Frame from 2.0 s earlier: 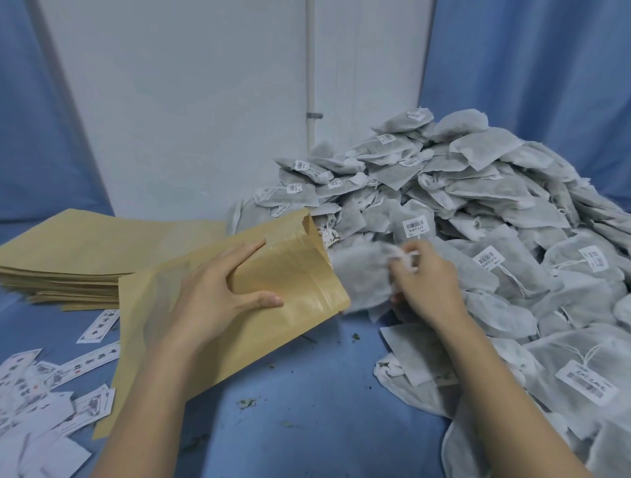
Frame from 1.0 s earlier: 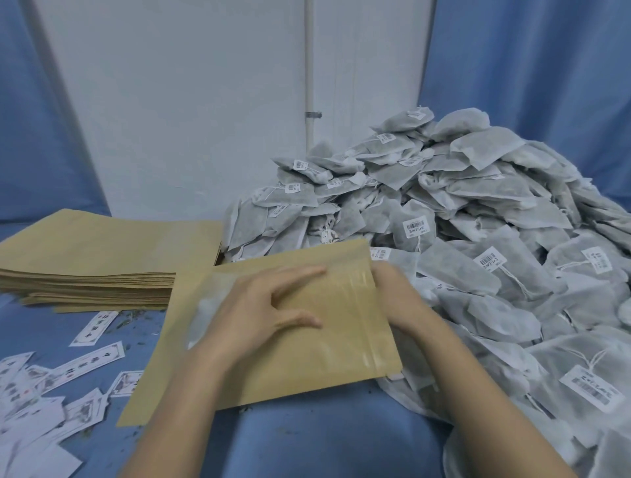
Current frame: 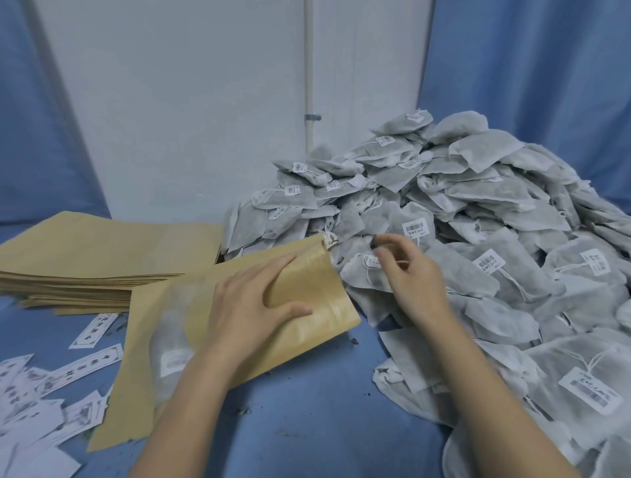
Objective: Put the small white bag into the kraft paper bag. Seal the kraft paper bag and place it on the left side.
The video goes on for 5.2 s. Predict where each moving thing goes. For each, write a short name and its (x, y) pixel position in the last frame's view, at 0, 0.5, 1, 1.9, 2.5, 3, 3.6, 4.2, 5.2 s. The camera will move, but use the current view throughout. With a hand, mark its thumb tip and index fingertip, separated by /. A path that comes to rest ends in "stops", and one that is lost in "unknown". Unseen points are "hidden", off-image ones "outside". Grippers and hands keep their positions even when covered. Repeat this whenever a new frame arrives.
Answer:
kraft paper bag: (227, 330) (220, 326) (255, 326) (249, 325) (276, 306) outside outside outside outside
small white sachet: (370, 271) (369, 251) (378, 289) hidden hidden hidden hidden hidden hidden
small white sachet: (461, 272) (461, 272) (461, 272) (374, 278) hidden hidden hidden hidden hidden
printed paper label: (126, 390) (126, 390) (126, 390) (126, 390) (126, 390) (126, 390) (126, 390) (151, 372) hidden
left hand: (313, 304)/(298, 249) (301, 305)/(284, 245) (334, 316)/(322, 247) (328, 316)/(316, 248) (377, 326)/(375, 242) (130, 360)/(147, 241) outside outside outside
right hand: (375, 249)/(374, 237) (381, 256)/(386, 224) (359, 269)/(342, 252) (346, 279)/(338, 256) (360, 298)/(358, 284) (144, 319)/(149, 266) outside (127, 391)/(143, 369) outside

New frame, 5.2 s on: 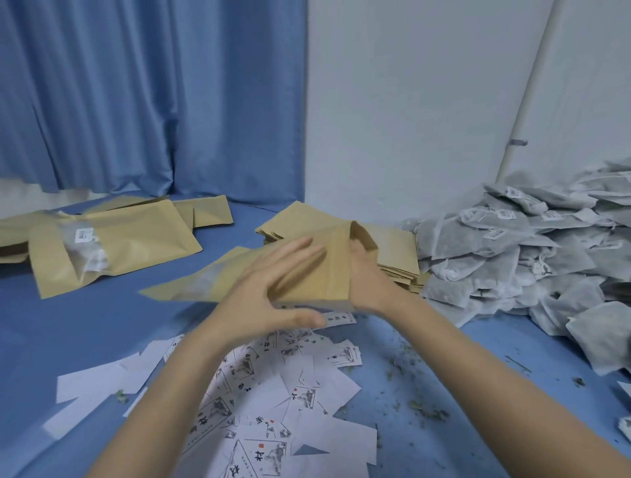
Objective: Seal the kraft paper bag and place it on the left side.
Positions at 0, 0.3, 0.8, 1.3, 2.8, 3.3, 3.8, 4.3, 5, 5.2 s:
kraft paper bag: (271, 271) (347, 226) outside outside outside outside outside outside (630, 293) (541, 290)
left hand: (332, 327)/(328, 242) (328, 220)/(340, 192) (411, 118)/(426, 122) (485, 175)/(466, 202) (544, 150)/(525, 169) (503, 141)/(503, 163) (462, 143)/(474, 155) (465, 162)/(463, 179) (484, 283)/(444, 260) (448, 256)/(433, 248)
right hand: (322, 271)/(317, 233) (341, 193)/(339, 205) (577, 115)/(610, 109) (573, 194)/(606, 172) (530, 165)/(568, 166) (561, 169)/(614, 166) (603, 171)/outside (523, 193)/(537, 178) (575, 138)/outside (588, 205)/(559, 203)

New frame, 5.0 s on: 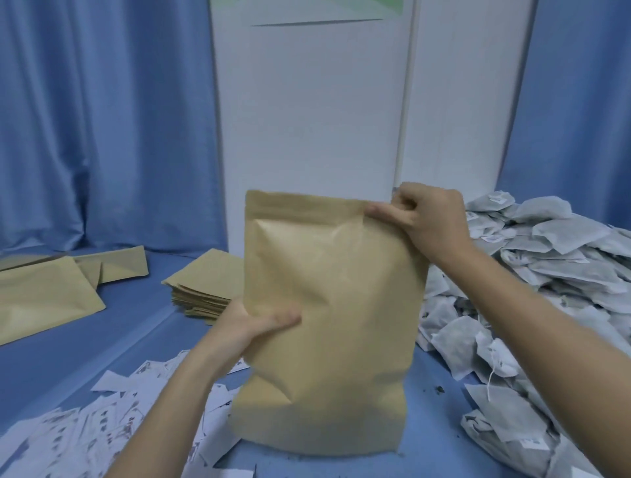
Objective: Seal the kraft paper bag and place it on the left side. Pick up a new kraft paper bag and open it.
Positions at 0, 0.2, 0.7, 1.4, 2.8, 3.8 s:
kraft paper bag: (330, 323) (332, 322) (180, 222) outside stops
kraft paper bag: (212, 274) (212, 274) (212, 274) (212, 274) (233, 299) (253, 281)
left hand: (302, 320)/(295, 301) (293, 298)/(290, 291) (182, 280)/(232, 281) (189, 297)/(196, 312) (294, 264)/(266, 260) (292, 287)/(296, 302)
right hand: (363, 205)/(409, 217) (384, 251)/(380, 247) (237, 239)/(228, 245) (230, 315)/(254, 290) (277, 283)/(279, 282) (304, 300)/(299, 289)

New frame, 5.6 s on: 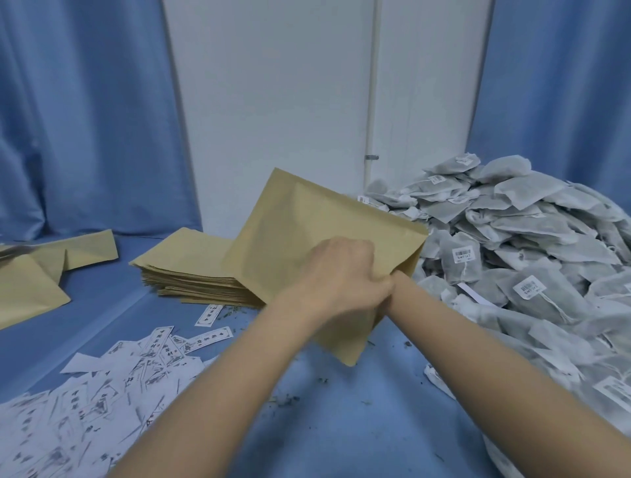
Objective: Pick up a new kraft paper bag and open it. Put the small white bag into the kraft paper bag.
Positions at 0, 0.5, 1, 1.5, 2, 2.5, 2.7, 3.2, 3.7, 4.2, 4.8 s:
kraft paper bag: (320, 251) (323, 283) (306, 287) (335, 285) (339, 277) (334, 266) (326, 273) (327, 275) (350, 274) (331, 271) (324, 274)
small white sachet: (460, 258) (460, 258) (460, 258) (462, 254) (417, 250) hidden hidden hidden hidden hidden hidden
small white sachet: (427, 306) (427, 306) (427, 306) (427, 306) (427, 306) (427, 306) (427, 306) (427, 306) (427, 306) (428, 302) (424, 257)
left hand: (386, 273)/(369, 263) (362, 317)/(387, 244) (354, 294)/(364, 238) (382, 285)/(380, 243) (382, 282)/(378, 231) (376, 277)/(374, 226) (372, 278)/(370, 231) (371, 279)/(369, 232) (385, 289)/(395, 241) (372, 276)/(372, 229) (364, 280)/(366, 233)

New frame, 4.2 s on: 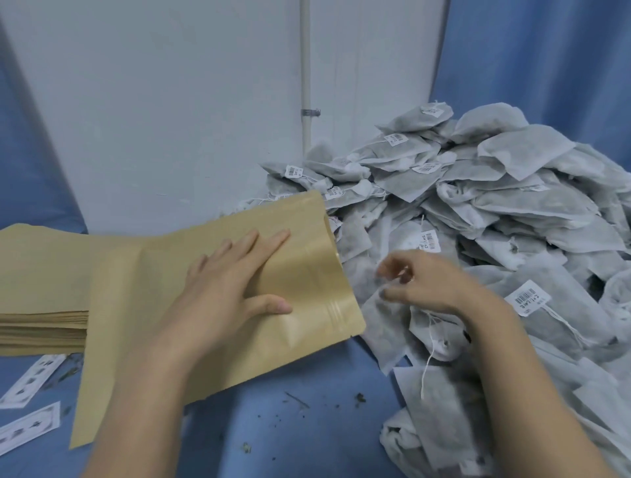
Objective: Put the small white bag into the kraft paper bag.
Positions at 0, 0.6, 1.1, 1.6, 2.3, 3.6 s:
kraft paper bag: (217, 306) (209, 309) (222, 302) (266, 302) (203, 312) (252, 308)
small white sachet: (387, 325) (381, 264) (363, 275) hidden hidden hidden
left hand: (297, 303)/(291, 223) (287, 306)/(283, 229) (292, 306)/(292, 223) (328, 330)/(347, 247) (280, 313)/(283, 235) (320, 324)/(335, 248)
right hand: (382, 293)/(371, 278) (390, 239)/(391, 231) (346, 253)/(357, 247) (334, 273)/(330, 301) (352, 293)/(371, 249) (341, 291)/(326, 276)

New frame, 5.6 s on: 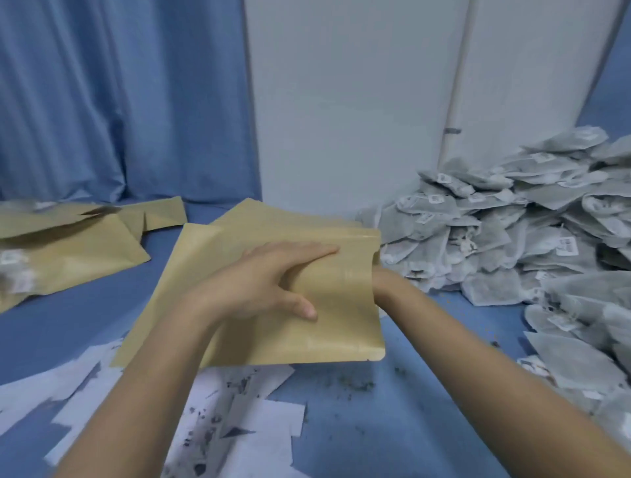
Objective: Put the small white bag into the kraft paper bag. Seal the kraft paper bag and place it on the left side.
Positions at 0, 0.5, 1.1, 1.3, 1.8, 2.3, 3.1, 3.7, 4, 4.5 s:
kraft paper bag: (261, 296) (164, 340) (150, 339) (150, 338) (181, 327) (270, 231) (357, 248) (395, 297) (397, 289) (389, 289)
left hand: (320, 314)/(346, 243) (222, 349)/(238, 285) (223, 332)/(234, 277) (222, 330)/(233, 275) (225, 319)/(243, 268) (271, 292)/(275, 197) (290, 130)/(293, 121) (330, 176)/(337, 184) (331, 166)/(338, 180) (316, 156)/(312, 182)
right hand: (351, 285)/(351, 282) (254, 313)/(243, 326) (282, 311)/(274, 297) (294, 313)/(297, 311) (287, 319)/(281, 319) (270, 237)/(267, 231) (396, 121)/(502, 64) (402, 158)/(422, 159) (332, 182)/(381, 172) (327, 176)/(367, 175)

